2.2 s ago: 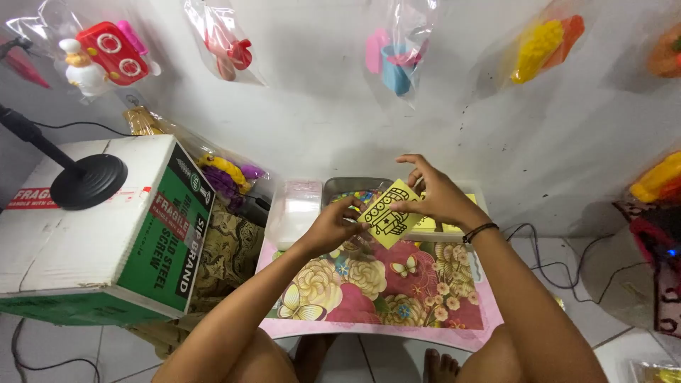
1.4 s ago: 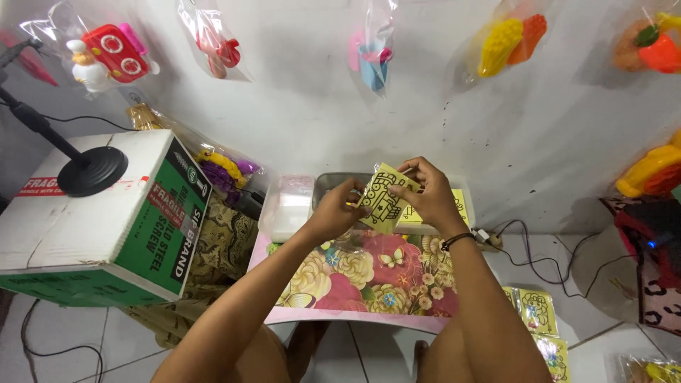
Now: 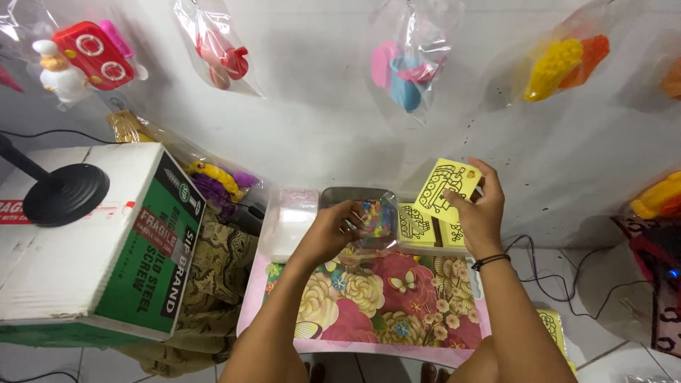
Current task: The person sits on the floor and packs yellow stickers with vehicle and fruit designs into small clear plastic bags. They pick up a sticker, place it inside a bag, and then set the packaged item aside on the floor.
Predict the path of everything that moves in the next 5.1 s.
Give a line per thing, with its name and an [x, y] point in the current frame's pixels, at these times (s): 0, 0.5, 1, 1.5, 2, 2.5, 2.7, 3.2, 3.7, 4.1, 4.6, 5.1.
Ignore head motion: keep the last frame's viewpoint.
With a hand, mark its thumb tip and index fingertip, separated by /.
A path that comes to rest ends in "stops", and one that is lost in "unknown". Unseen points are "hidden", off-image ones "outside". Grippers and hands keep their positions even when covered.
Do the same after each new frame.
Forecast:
yellow tank sticker card: [448, 189] [430, 212] [420, 228] [402, 240] [393, 228] [377, 223] [374, 224] [369, 224] [363, 232] [362, 238] [369, 219] [361, 222]
small clear plastic bag: [375, 223] [368, 226] [361, 237] [381, 239] [381, 233] [375, 219] [373, 220] [369, 222] [365, 219] stops
left hand: [362, 236]/[362, 218] [352, 231]/[355, 215] [352, 237]/[357, 221] [363, 244]/[370, 239] [365, 229]/[364, 225] [362, 216]/[362, 216] [363, 212]/[363, 211] [364, 203]/[362, 206] [365, 207]/[362, 209] [366, 210]/[364, 210] [362, 215]/[357, 208] [355, 220]/[351, 210]
right hand: [444, 193]/[473, 160] [433, 198]/[438, 186] [420, 211]/[418, 204] [398, 225]/[395, 200] [432, 181]/[428, 203] [406, 208]/[397, 198] [399, 206]/[390, 200] [385, 204]/[381, 200] [378, 215]/[377, 206] [379, 223]/[377, 214] [392, 201]/[391, 193] [391, 188]/[388, 202]

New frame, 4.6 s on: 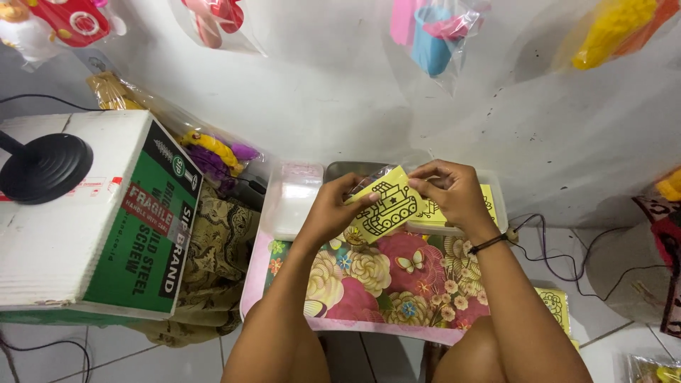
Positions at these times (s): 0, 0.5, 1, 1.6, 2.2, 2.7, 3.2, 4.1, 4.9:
yellow tank sticker card: [386, 203] [377, 206] [348, 187] [354, 192] [356, 194] [355, 195] [352, 185] [348, 181] [350, 186]
small clear plastic bag: [385, 198] [385, 200] [360, 179] [364, 185] [365, 188] [364, 189] [360, 179] [358, 171] [360, 178]
left hand: [380, 199]/[374, 190] [371, 204]/[366, 193] [343, 184]/[337, 175] [349, 191]/[342, 184] [349, 194]/[347, 186] [347, 195]/[347, 185] [348, 184]/[342, 175] stops
right hand: [412, 183]/[412, 174] [414, 169]/[408, 185] [426, 194]/[413, 186] [365, 236]/[358, 223] [368, 240]/[361, 231] [370, 239]/[368, 238] [374, 219]/[369, 221] [372, 267]/[373, 263] [382, 245]/[377, 239]

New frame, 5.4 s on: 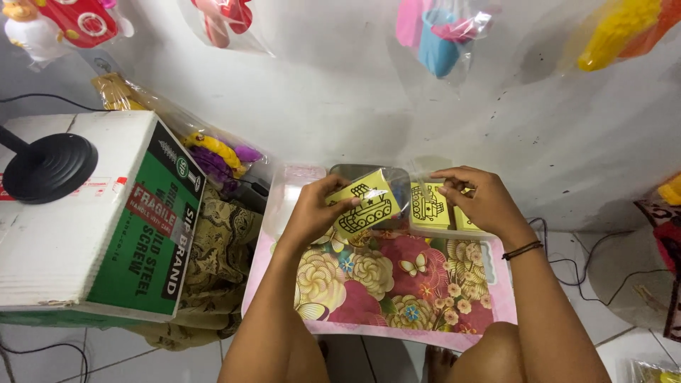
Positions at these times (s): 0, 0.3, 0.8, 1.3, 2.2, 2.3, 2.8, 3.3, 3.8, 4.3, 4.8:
yellow tank sticker card: [364, 204] [364, 210] [369, 213] [385, 217] [381, 197] [382, 197] [384, 202] [384, 203] [377, 197] [374, 193] [346, 178]
small clear plastic bag: [375, 198] [376, 203] [380, 207] [393, 212] [392, 193] [393, 193] [397, 198] [398, 200] [390, 195] [386, 191] [358, 173]
small thin wooden stick: [433, 180] [443, 179] [436, 182] [433, 184] [428, 188] [430, 190] [413, 201] [407, 205] hidden hidden hidden
left hand: [359, 206]/[355, 191] [359, 210]/[357, 197] [363, 209]/[360, 198] [373, 206]/[371, 197] [380, 206]/[374, 197] [383, 206]/[376, 197] [386, 208]/[379, 199] [384, 212]/[378, 200] [379, 206]/[372, 194] [375, 201]/[368, 191] [349, 182]/[339, 176]
right hand: [444, 191]/[435, 177] [444, 184]/[440, 169] [446, 174]/[441, 174] [432, 191]/[428, 188] [421, 194]/[422, 183] [420, 195]/[420, 186] [417, 212]/[414, 202] [412, 215]/[408, 207] [415, 201]/[405, 197] [420, 186]/[403, 187] [411, 201]/[401, 195]

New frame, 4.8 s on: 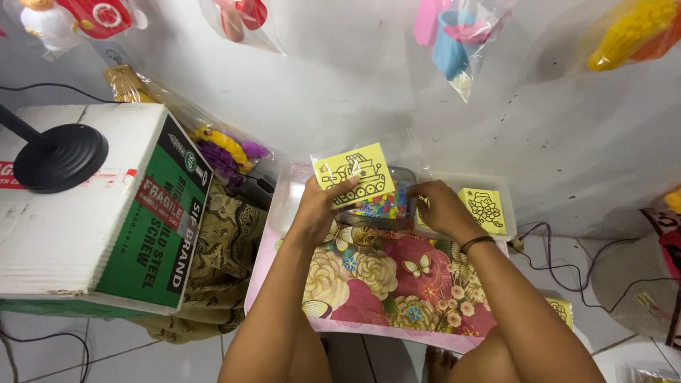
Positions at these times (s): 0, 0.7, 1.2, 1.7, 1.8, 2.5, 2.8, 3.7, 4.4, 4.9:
yellow tank sticker card: [354, 177] [360, 179] [360, 180] [362, 182] [362, 182] [373, 193] [384, 200] [394, 205] [402, 210] [387, 211]
small clear plastic bag: [366, 172] [371, 175] [371, 175] [373, 178] [373, 177] [385, 191] [397, 198] [406, 202] [413, 208] [396, 207]
small multicolored packet strip: hidden hidden hidden [405, 179] [406, 180] [430, 184] [418, 192] [399, 197] [388, 199] [373, 204]
left hand: [357, 181]/[347, 174] [364, 183]/[354, 176] [364, 185]/[355, 176] [364, 186]/[356, 178] [366, 186]/[356, 178] [373, 199]/[368, 189] [387, 208]/[381, 196] [392, 211]/[388, 200] [391, 207]/[390, 203] [381, 207]/[374, 208]
right hand: [417, 202]/[407, 195] [378, 212]/[396, 227] [406, 200]/[404, 196] [417, 187]/[414, 177] [419, 185]/[417, 174] [447, 186]/[453, 177] [426, 195]/[438, 177] [416, 198]/[420, 197] [432, 185]/[433, 194] [469, 173]/[455, 176]

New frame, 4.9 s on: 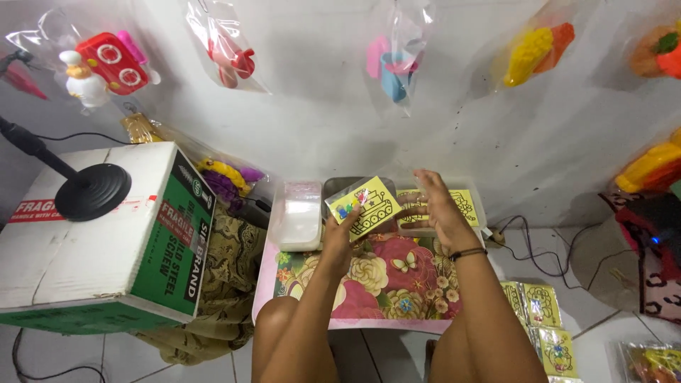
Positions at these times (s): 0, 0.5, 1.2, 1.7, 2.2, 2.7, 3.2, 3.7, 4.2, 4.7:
yellow tank sticker card: [364, 210] [372, 217] [384, 236] [383, 238] [383, 241] [376, 226] [370, 215] [379, 224] [375, 222] [364, 214]
small clear plastic bag: [371, 205] [378, 210] [382, 223] [382, 227] [382, 232] [376, 219] [370, 213] [379, 223] [375, 222] [364, 214]
small multicolored packet strip: [352, 205] [357, 219] [375, 249] [373, 251] [373, 253] [366, 234] [368, 237] [370, 239] [366, 233] [355, 222]
left hand: [358, 206]/[354, 209] [361, 219]/[363, 221] [361, 220]/[352, 186] [360, 219]/[362, 203] [357, 223]/[358, 207] [353, 211]/[358, 205] [350, 204]/[353, 206] [371, 215]/[365, 202] [372, 234]/[360, 195] [370, 224]/[343, 192]
right hand: [420, 169]/[415, 175] [404, 206]/[430, 175] [400, 214]/[406, 181] [403, 214]/[394, 198] [405, 221]/[398, 205] [399, 214]/[394, 205] [396, 209]/[395, 203] [401, 203]/[398, 200] [398, 200]/[396, 199] [386, 230]/[382, 172]

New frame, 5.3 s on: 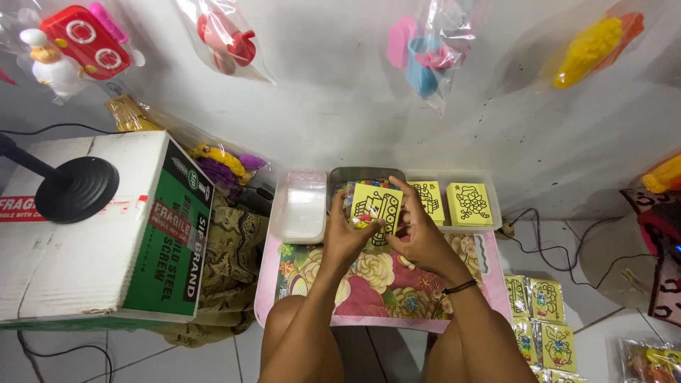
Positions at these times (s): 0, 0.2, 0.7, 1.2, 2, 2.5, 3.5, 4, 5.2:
yellow tank sticker card: [376, 214] [375, 214] [378, 219] [391, 220] [471, 201] [572, 254] [513, 289] stops
small clear plastic bag: [376, 214] [375, 214] [378, 219] [391, 220] [468, 201] [570, 253] [511, 288] stops
small multicolored packet strip: [364, 221] [364, 221] [368, 227] [383, 236] [458, 215] [555, 261] hidden hidden hidden
left hand: [385, 225]/[352, 187] [385, 224]/[354, 189] [388, 222]/[358, 193] [376, 214]/[374, 210] [371, 215]/[374, 213] [372, 215]/[374, 214] [371, 227]/[369, 229] [371, 230]/[366, 233] [380, 231]/[380, 232]
right hand: [390, 239]/[391, 174] [389, 239]/[388, 177] [398, 210]/[404, 180] [409, 204]/[414, 211] [485, 190]/[492, 200] [596, 254]/[601, 255] [525, 294]/[530, 291] [504, 291]/[511, 278] [496, 289]/[507, 280]

